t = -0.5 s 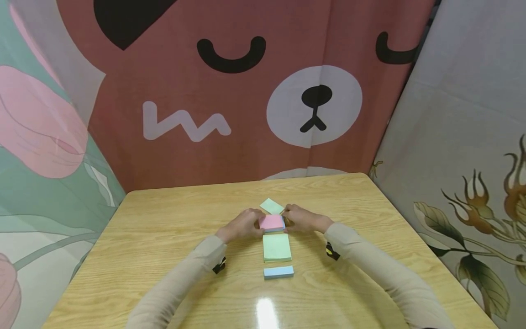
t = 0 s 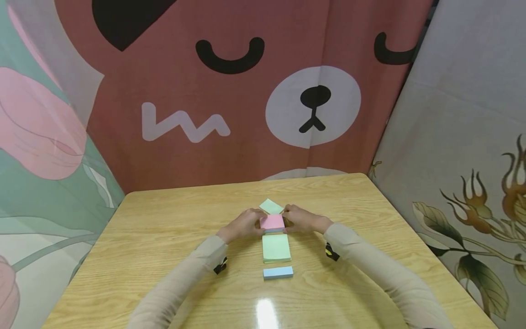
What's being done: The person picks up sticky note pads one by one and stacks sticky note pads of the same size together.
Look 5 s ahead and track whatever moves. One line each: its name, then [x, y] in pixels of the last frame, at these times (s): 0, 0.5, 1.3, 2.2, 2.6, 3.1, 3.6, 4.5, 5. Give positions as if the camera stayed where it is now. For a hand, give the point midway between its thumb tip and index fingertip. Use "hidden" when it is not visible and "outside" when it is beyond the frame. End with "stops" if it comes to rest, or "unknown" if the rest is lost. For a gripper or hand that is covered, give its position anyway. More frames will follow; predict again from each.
right hand: [284, 226] [284, 226] [284, 226] [287, 212] [281, 204] [276, 209] [275, 212] [286, 212] [287, 213]

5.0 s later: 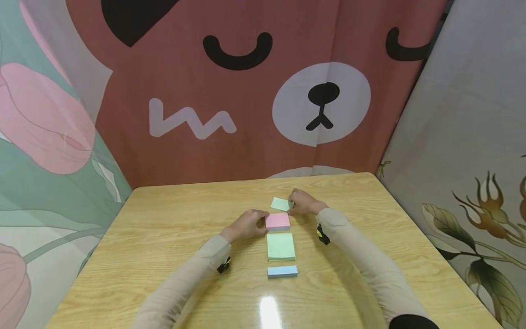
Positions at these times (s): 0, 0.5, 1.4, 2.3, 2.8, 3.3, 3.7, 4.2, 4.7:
small light green sticky note pad: [281, 204] [281, 205] [283, 205] [284, 204] [283, 209] [282, 213] [279, 217] stops
right hand: [292, 211] [292, 211] [294, 212] [292, 209] [291, 212] [289, 216] [286, 219] stops

